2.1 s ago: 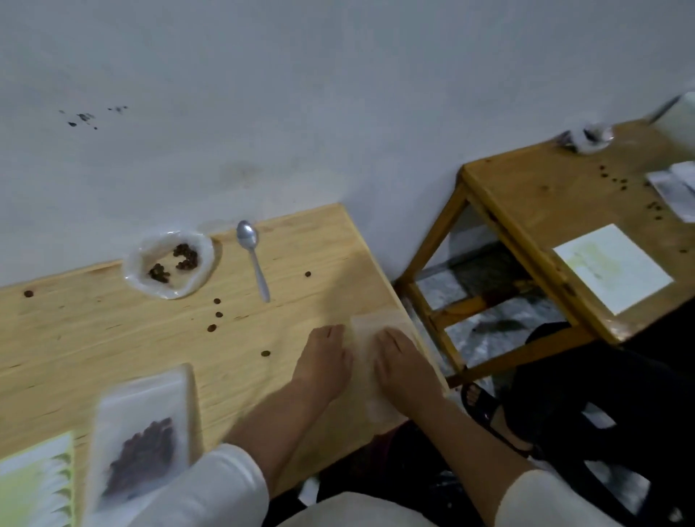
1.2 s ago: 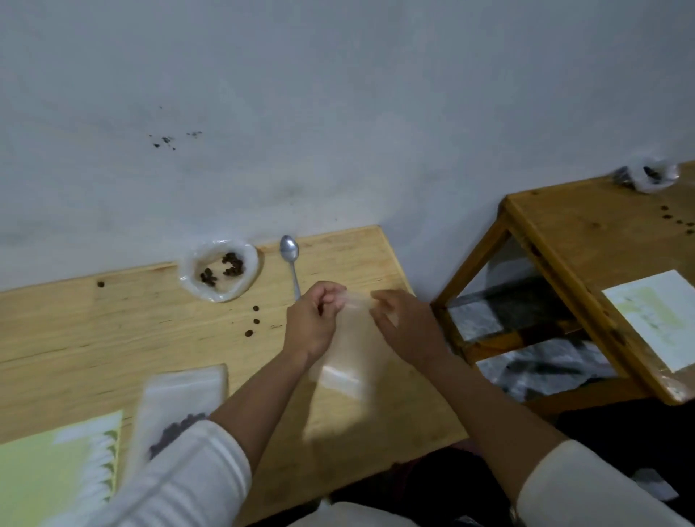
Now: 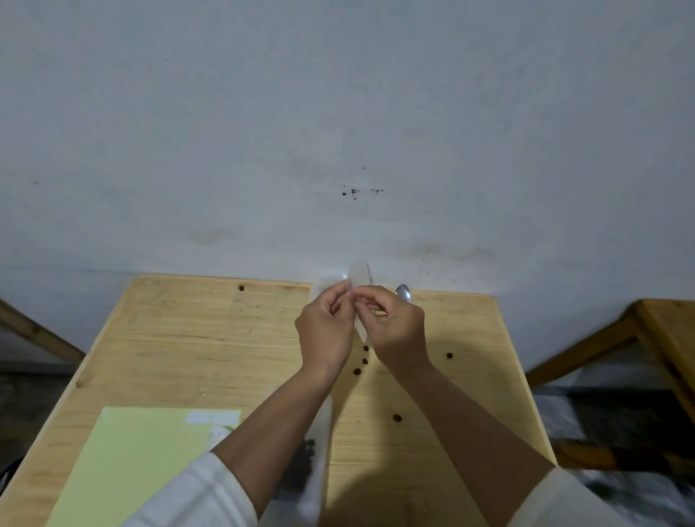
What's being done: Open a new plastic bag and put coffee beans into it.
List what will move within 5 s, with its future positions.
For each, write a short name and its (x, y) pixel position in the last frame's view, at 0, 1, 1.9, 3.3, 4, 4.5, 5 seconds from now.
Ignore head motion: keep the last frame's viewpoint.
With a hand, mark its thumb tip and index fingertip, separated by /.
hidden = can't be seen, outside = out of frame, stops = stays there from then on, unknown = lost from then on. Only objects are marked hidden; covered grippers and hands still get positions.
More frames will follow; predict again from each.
clear zip plastic bag: (359, 296) (364, 309) (344, 328) (323, 327) (331, 320) (328, 324) (328, 325)
metal spoon: (404, 294) (404, 294) (404, 294) (376, 300) (381, 319) (382, 311) (389, 292)
portion of coffee beans: (349, 299) (349, 299) (349, 299) (349, 299) (349, 299) (353, 291) (349, 284)
left hand: (349, 292)/(350, 279) (337, 298)/(347, 289) (367, 351)/(339, 279) (356, 332)/(310, 293) (357, 324)/(331, 282) (357, 326)/(329, 289) (355, 328)/(324, 289)
right hand: (363, 303)/(353, 293) (375, 310)/(366, 301) (368, 309)/(355, 303) (395, 312)/(392, 309) (392, 311)/(389, 311) (396, 310)/(394, 307) (421, 279)/(406, 281)

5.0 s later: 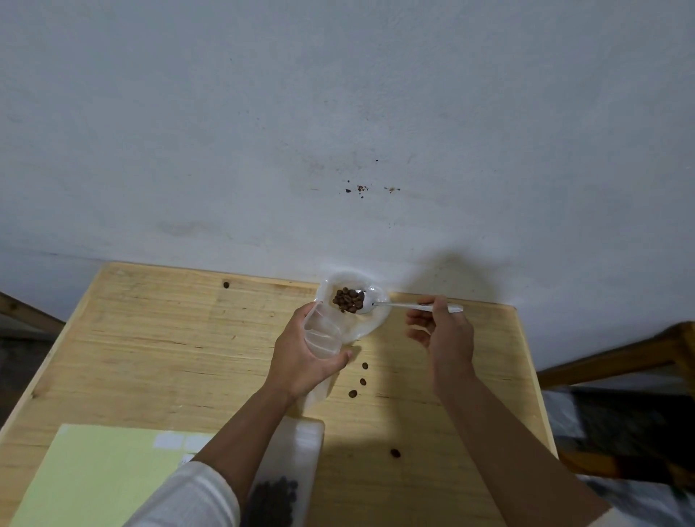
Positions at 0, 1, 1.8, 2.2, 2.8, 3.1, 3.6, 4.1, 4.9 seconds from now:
clear zip plastic bag: (321, 346) (325, 353) (315, 346) (313, 352) (314, 361) (309, 354) (310, 352) (310, 353) (305, 354)
metal spoon: (397, 305) (383, 327) (375, 301) (378, 326) (369, 313) (372, 315) (385, 304) (375, 318) (364, 310)
portion of coffee beans: (349, 300) (349, 308) (326, 316) (342, 302) (341, 296) (336, 300) (335, 306) (301, 340) (296, 341)
left hand: (353, 352)/(320, 300) (359, 368)/(329, 309) (349, 354)/(312, 299) (349, 361)/(310, 305) (345, 370)/(311, 313) (344, 360)/(307, 308) (345, 356)/(306, 302) (355, 366)/(311, 305) (340, 361)/(305, 307)
right hand: (438, 299)/(419, 301) (409, 330)/(395, 328) (415, 281)/(395, 290) (411, 316)/(392, 324) (392, 321)/(381, 317) (398, 319)/(384, 317) (430, 291)/(406, 297) (412, 310)/(391, 315) (393, 324)/(380, 314)

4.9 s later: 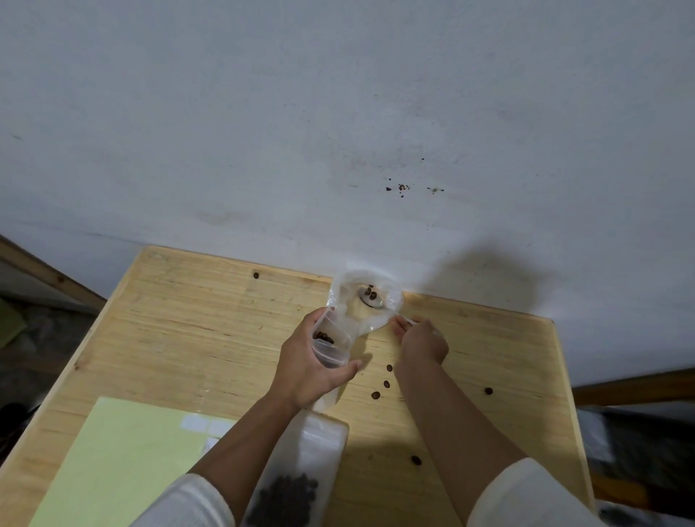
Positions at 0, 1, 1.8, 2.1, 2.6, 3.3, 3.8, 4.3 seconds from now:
clear zip plastic bag: (331, 352) (333, 349) (334, 348) (334, 348) (326, 347) (324, 339) (346, 346) (357, 370)
metal spoon: (393, 312) (413, 301) (398, 308) (403, 304) (407, 317) (379, 320) (448, 348) (456, 354)
portion of coffee beans: (324, 338) (324, 332) (326, 331) (329, 333) (318, 331) (314, 323) (336, 332) (349, 362)
left hand: (366, 362)/(333, 305) (368, 356)/(333, 300) (370, 354)/(333, 298) (370, 358)/(335, 301) (364, 353)/(327, 298) (358, 345)/(313, 284) (383, 360)/(334, 292) (395, 390)/(347, 317)
right hand: (421, 329)/(408, 317) (466, 297)/(436, 299) (420, 303)/(412, 306) (424, 302)/(415, 304) (441, 322)/(424, 320) (415, 311)/(402, 313) (444, 381)/(449, 375) (454, 373)/(457, 374)

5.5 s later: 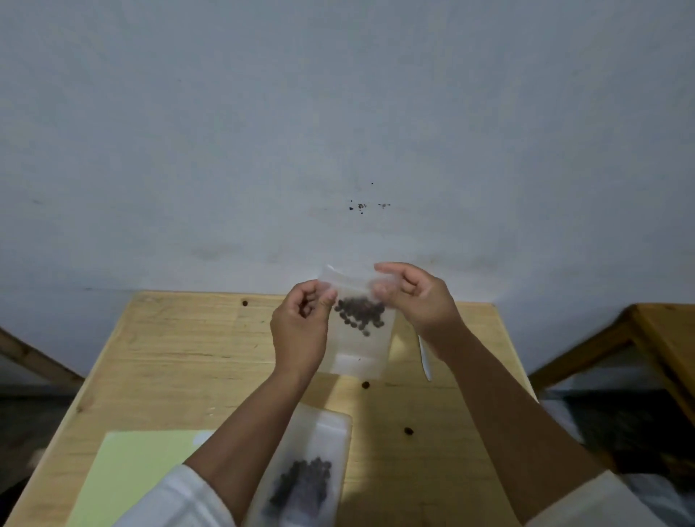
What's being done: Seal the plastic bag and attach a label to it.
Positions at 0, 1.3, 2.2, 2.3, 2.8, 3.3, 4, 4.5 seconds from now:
clear zip plastic bag: (356, 323) (348, 338) (333, 350) (330, 347) (298, 348) (204, 393) (111, 437) (110, 446)
portion of coffee beans: (359, 313) (350, 345) (332, 357) (329, 356) (299, 363) (206, 414) (108, 466) (109, 471)
left hand: (333, 289)/(331, 286) (335, 292)/(335, 290) (327, 301)/(334, 294) (322, 298)/(330, 288) (284, 308)/(292, 293) (184, 362)/(187, 341) (109, 402)/(109, 382) (107, 408)/(115, 384)
right hand: (375, 284)/(373, 270) (357, 291)/(365, 292) (345, 290)/(355, 291) (344, 290)/(350, 286) (316, 313)/(313, 303) (215, 352)/(211, 341) (229, 443)/(239, 432) (233, 415)/(233, 414)

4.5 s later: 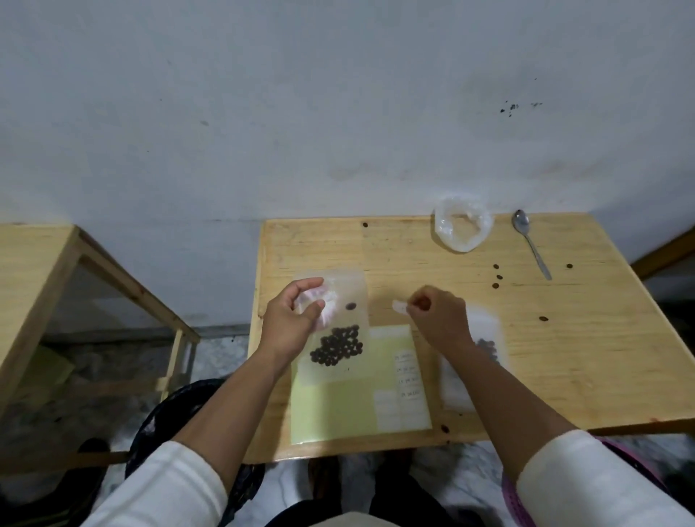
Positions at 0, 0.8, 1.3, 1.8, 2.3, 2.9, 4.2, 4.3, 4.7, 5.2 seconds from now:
clear zip plastic bag: (332, 328) (330, 294) (328, 285) (327, 283) (346, 266) (359, 267) (361, 275) stops
portion of coffee beans: (338, 346) (334, 318) (332, 309) (329, 306) (348, 289) (362, 286) (363, 290) (363, 290) (363, 290) hidden
clear zip bag of coffee beans: (475, 356) (475, 356) (475, 356) (475, 356) (475, 356) (475, 356) (467, 353) (467, 352) (432, 318) (351, 332)
small white sticker label: (401, 308) (328, 256) (323, 247) (328, 245) (344, 237) (352, 251) stops
left hand: (321, 300)/(323, 280) (328, 255)/(326, 247) (316, 247)/(320, 236) (319, 244)/(322, 233) (328, 231)/(333, 225) (345, 273)/(336, 258) (451, 336)/(450, 318) (449, 334)/(449, 317) (427, 294)/(429, 278) (345, 308)/(346, 284)
right hand: (411, 305)/(409, 305) (337, 255)/(339, 256) (353, 258)/(336, 250) (358, 263)/(334, 248) (377, 250)/(360, 230) (379, 269)/(369, 259) (494, 334)/(502, 319) (494, 331)/(504, 317) (446, 302)/(450, 286) (411, 349)/(411, 340)

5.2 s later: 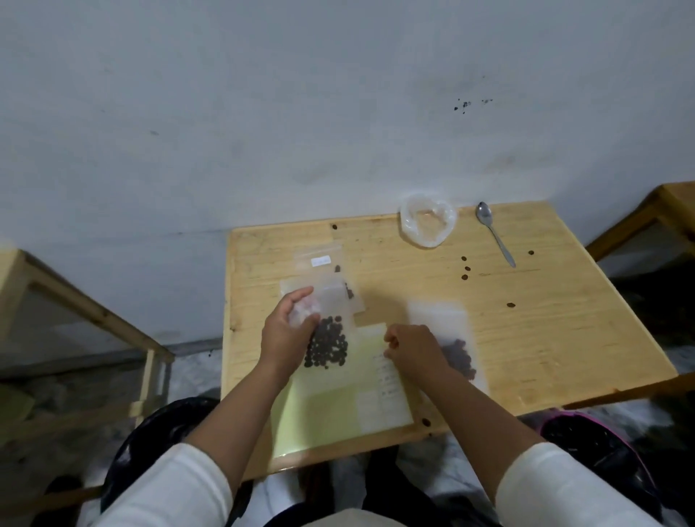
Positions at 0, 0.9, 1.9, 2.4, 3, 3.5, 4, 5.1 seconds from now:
clear zip bag of coffee beans: (324, 337) (316, 318) (305, 313) (308, 284) (322, 268) (322, 269) (328, 274) (328, 274)
clear zip bag of coffee beans: (450, 353) (450, 353) (450, 353) (450, 353) (450, 353) (450, 353) (434, 349) (344, 342)
small white sticker label: (387, 350) (312, 282) (300, 278) (300, 252) (318, 253) (318, 253) (322, 258) (322, 258)
left hand: (317, 314)/(316, 288) (318, 294)/(309, 260) (298, 273)/(295, 254) (288, 257)/(284, 239) (316, 293)/(306, 277) (324, 290)/(313, 271) (411, 330)/(405, 307) (340, 305)/(337, 283)
right hand: (387, 348)/(386, 338) (332, 275)/(327, 276) (331, 281)/(318, 271) (326, 297)/(324, 266) (337, 289)/(342, 272) (342, 301)/(346, 295) (452, 325)/(460, 306) (389, 332)/(387, 323)

